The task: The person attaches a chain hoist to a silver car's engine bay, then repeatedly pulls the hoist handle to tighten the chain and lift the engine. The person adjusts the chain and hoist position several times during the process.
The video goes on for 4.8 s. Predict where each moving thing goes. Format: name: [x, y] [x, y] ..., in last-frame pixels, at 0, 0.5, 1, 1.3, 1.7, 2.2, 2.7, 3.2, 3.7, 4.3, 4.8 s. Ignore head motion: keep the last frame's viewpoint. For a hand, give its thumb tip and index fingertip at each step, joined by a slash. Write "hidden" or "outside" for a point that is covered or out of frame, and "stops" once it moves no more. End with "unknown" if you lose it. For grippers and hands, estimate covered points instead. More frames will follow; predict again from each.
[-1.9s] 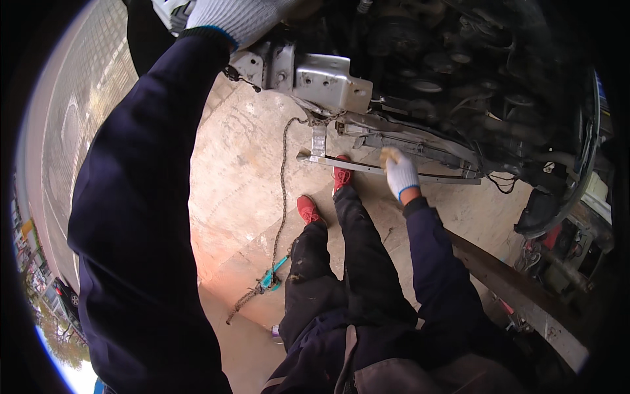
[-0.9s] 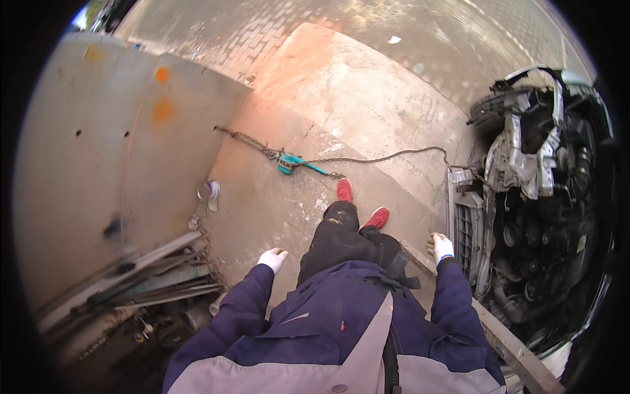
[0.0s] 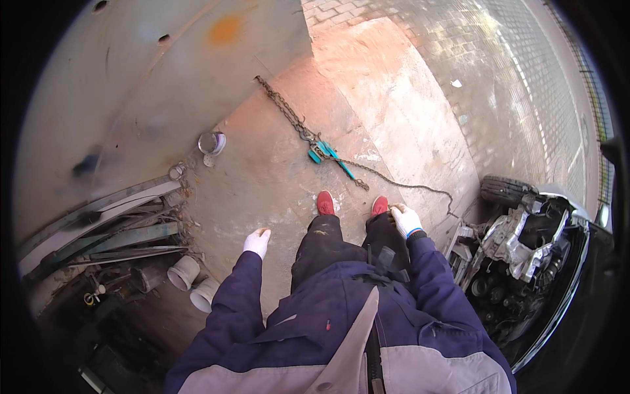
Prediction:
teal lever chain hoist: [321, 152] [321, 152] [321, 152] [320, 152] [320, 152] [318, 151] [320, 150] [330, 148] [334, 151] [322, 161] [324, 158]
long steel load chain: [396, 183] [396, 183] [396, 183] [341, 165] [354, 183] [335, 178] [350, 173] [349, 168] [355, 166] [345, 169] [342, 168]
left hand: [268, 231]/[266, 231] [297, 244]/[299, 243] [329, 186]/[327, 185] [323, 175]/[320, 176] [323, 158]/[328, 161] [342, 179]/[343, 181] [330, 175]/[325, 177] [329, 165]/[329, 165] [336, 153]/[339, 151] [326, 166]/[329, 167] [328, 169]/[334, 171]
right hand: [392, 209]/[388, 208] [368, 157]/[368, 160] [352, 170]/[355, 167] [342, 166]/[346, 161] [343, 178]/[345, 178] [340, 165]/[343, 161] [335, 154]/[338, 156] [344, 156]/[347, 155] [355, 163]/[358, 164] [336, 165]/[338, 170] [337, 160]/[338, 165]

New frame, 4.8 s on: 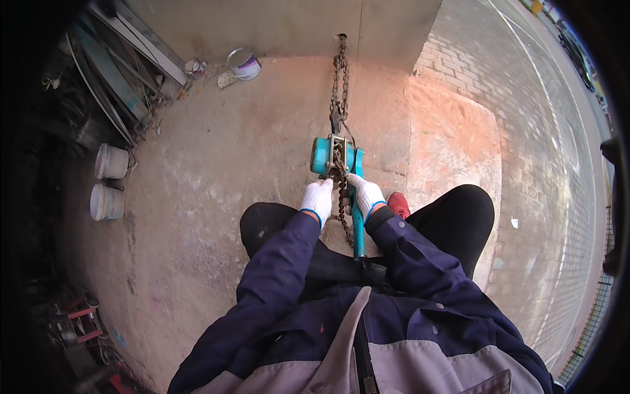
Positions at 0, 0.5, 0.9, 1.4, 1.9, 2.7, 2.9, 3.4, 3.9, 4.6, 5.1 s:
teal lever chain hoist: [336, 157] [349, 163] [337, 192] [320, 184] [305, 185] [317, 156] [324, 141] [326, 141] [398, 151] [414, 108] [412, 121]
long steel load chain: [343, 207] [357, 223] [333, 235] [310, 233] [285, 253] [301, 194] [319, 180] [331, 182] [397, 227] [421, 197] [484, 375]
left hand: [328, 180]/[332, 190] [339, 206]/[337, 212] [325, 224]/[331, 232] [307, 245]/[316, 253] [270, 288]/[268, 288] [282, 201]/[274, 185] [318, 187]/[306, 187] [325, 171]/[326, 187] [391, 219]/[377, 236] [423, 206]/[423, 230] outside
right hand: [349, 174]/[344, 184] [373, 197]/[363, 206] [353, 213]/[347, 225] [346, 206]/[341, 215] [338, 201]/[334, 215] [342, 191]/[340, 197] [336, 183]/[340, 189] [335, 202]/[333, 202] [408, 226]/[417, 217] [437, 157]/[443, 160] [438, 168]/[443, 172]

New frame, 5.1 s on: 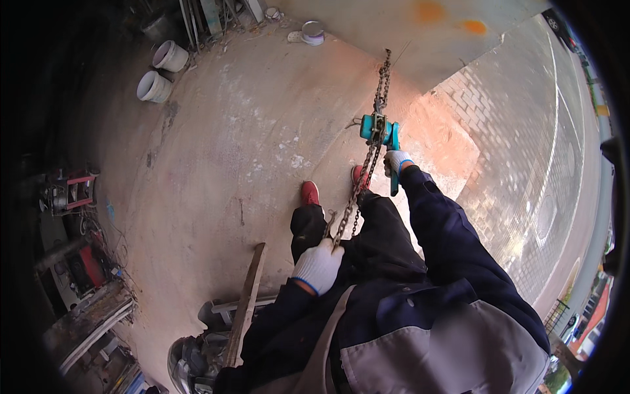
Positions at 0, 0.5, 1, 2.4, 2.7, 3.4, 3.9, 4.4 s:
teal lever chain hoist: [378, 130] [375, 135] [381, 138] [375, 127] [364, 133] [342, 144] [350, 158] [352, 154]
long steel load chain: [352, 202] [327, 233] [321, 185] [361, 160] [346, 170] [327, 177] [337, 189] [339, 186]
left hand: [339, 254]/[334, 253] [284, 334]/[282, 331] [241, 237]/[232, 237] [365, 153]/[367, 162] [351, 173]/[348, 181] [324, 188]/[324, 196] [338, 201]/[333, 203] [339, 198]/[335, 207]
right hand: [384, 154]/[385, 157] [383, 160]/[384, 162] [383, 166]/[388, 169] [378, 160]/[376, 165] [385, 153]/[373, 167] [362, 160]/[351, 168] [367, 166]/[357, 174] [363, 163]/[356, 174]

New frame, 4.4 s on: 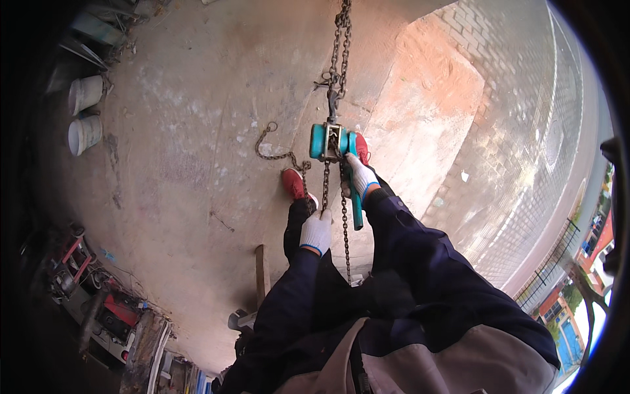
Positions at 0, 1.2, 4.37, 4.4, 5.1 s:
teal lever chain hoist: [332, 142] [365, 133] [345, 136] stops
long steel load chain: [325, 192] [362, 205] [349, 203] [349, 203] [347, 191]
left hand: [329, 212]/[326, 219] [364, 221]/[359, 228] [368, 234]/[366, 235] [370, 233]/[367, 234] [352, 196]/[345, 200]
right hand: [350, 153]/[344, 169] [384, 157]/[383, 157] [448, 142]/[448, 136] [447, 140]/[447, 133] [367, 107]/[355, 103]

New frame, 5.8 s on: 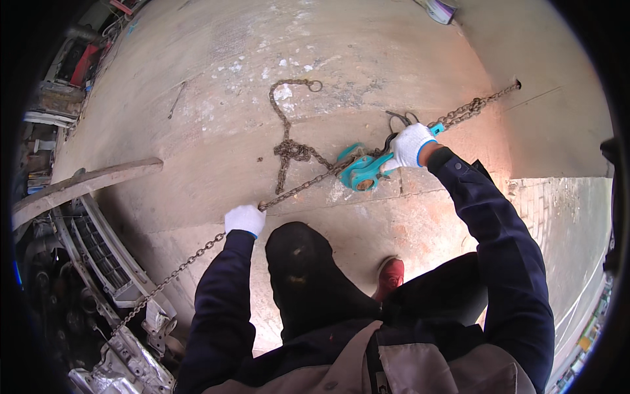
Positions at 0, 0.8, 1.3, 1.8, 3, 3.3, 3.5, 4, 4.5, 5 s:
teal lever chain hoist: [361, 169] [366, 178] [369, 182] [372, 185] [364, 175] [363, 172] [360, 169] [362, 172] [400, 173] [358, 163]
long steel load chain: [276, 201] [282, 210] [298, 199] stops
left hand: [263, 207]/[252, 215] [273, 218]/[261, 222] [298, 224]/[289, 192] [361, 203]/[361, 166] [336, 249]/[326, 220] [330, 251]/[316, 218] [307, 237]/[305, 207] [337, 134]/[342, 123] [446, 156]/[443, 149] [333, 210]/[338, 205]
right hand: [385, 170]/[407, 153] [391, 175]/[413, 157] [392, 178]/[417, 167] [393, 183]/[415, 172] [372, 200]/[345, 209] [366, 199]/[340, 200] [351, 191]/[339, 196] [492, 241]/[472, 233] [483, 231]/[466, 225] [487, 248]/[472, 241]

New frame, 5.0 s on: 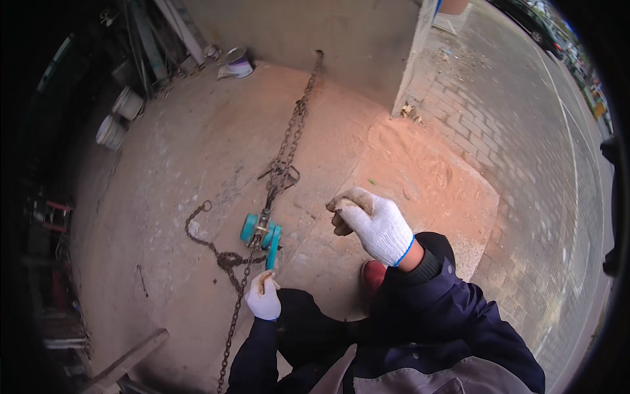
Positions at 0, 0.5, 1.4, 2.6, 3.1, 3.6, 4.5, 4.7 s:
teal lever chain hoist: [261, 232] [254, 236] [281, 228] [288, 239] [269, 244] [266, 244] [299, 234] [292, 239]
left hand: [267, 277]/[268, 270] [282, 197]/[282, 193] [265, 215]/[259, 218] [276, 221]/[275, 226] [281, 222]/[279, 224] [278, 221]/[279, 225] [280, 212]/[281, 218] [280, 215]/[283, 221]
right hand: [341, 204]/[334, 211] [294, 240]/[294, 225] [285, 182]/[295, 192] [276, 192]/[284, 196] [254, 242]/[264, 234] [249, 244]/[256, 232] [292, 162]/[300, 173] [266, 199]/[274, 192]

